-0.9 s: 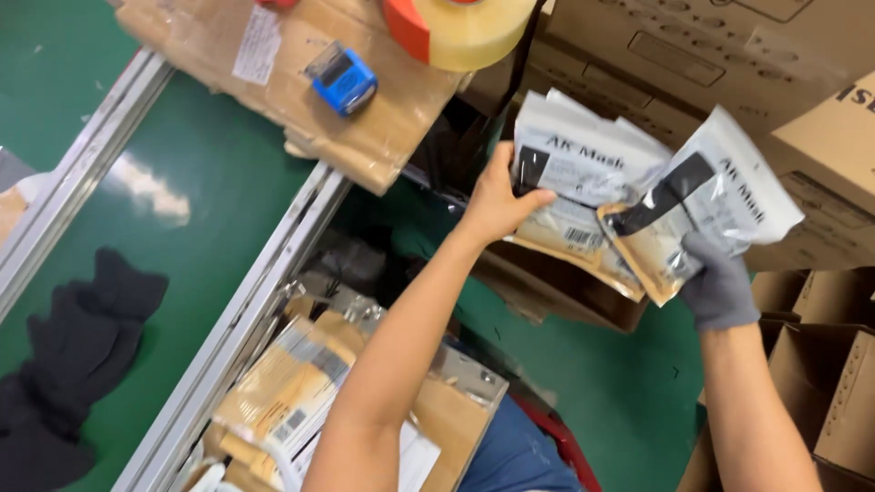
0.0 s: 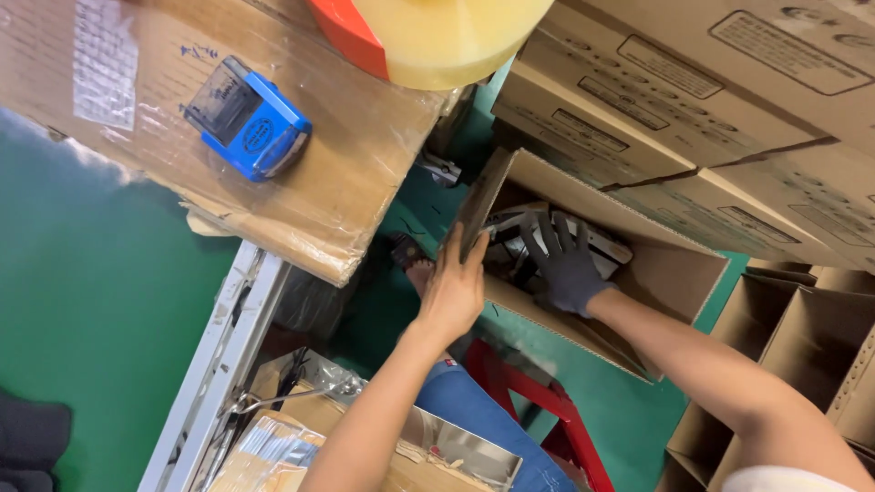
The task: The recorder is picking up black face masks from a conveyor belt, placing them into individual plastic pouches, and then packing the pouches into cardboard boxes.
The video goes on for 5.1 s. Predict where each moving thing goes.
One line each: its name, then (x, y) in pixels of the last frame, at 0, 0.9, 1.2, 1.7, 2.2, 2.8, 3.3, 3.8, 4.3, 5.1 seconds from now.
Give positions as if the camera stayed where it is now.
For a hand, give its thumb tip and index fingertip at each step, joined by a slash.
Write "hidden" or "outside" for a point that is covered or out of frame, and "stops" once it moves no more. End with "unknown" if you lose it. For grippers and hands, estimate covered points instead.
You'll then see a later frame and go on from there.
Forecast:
bunch of AK Mask pouches: (550, 246) (549, 262) (552, 259) (542, 250) (540, 254) (594, 279) (556, 245) (507, 294) hidden hidden
pile of black face masks: (30, 440) (30, 440) (30, 440) (30, 440) (30, 440) (30, 440) (12, 365) outside outside outside
left hand: (481, 269)/(481, 231) (475, 264)/(480, 219) (476, 271)/(481, 223) (477, 266)/(485, 219) (476, 268)/(485, 223) (250, 338)/(181, 313) (88, 318)/(29, 316) (151, 486)/(84, 469) outside outside
right hand: (537, 300)/(526, 232) (505, 227)/(501, 199) (506, 227)/(518, 179) (569, 222)/(572, 200) (574, 229)/(573, 213) (619, 273)/(624, 253) (547, 261)/(547, 248) (485, 226)/(497, 221) outside outside

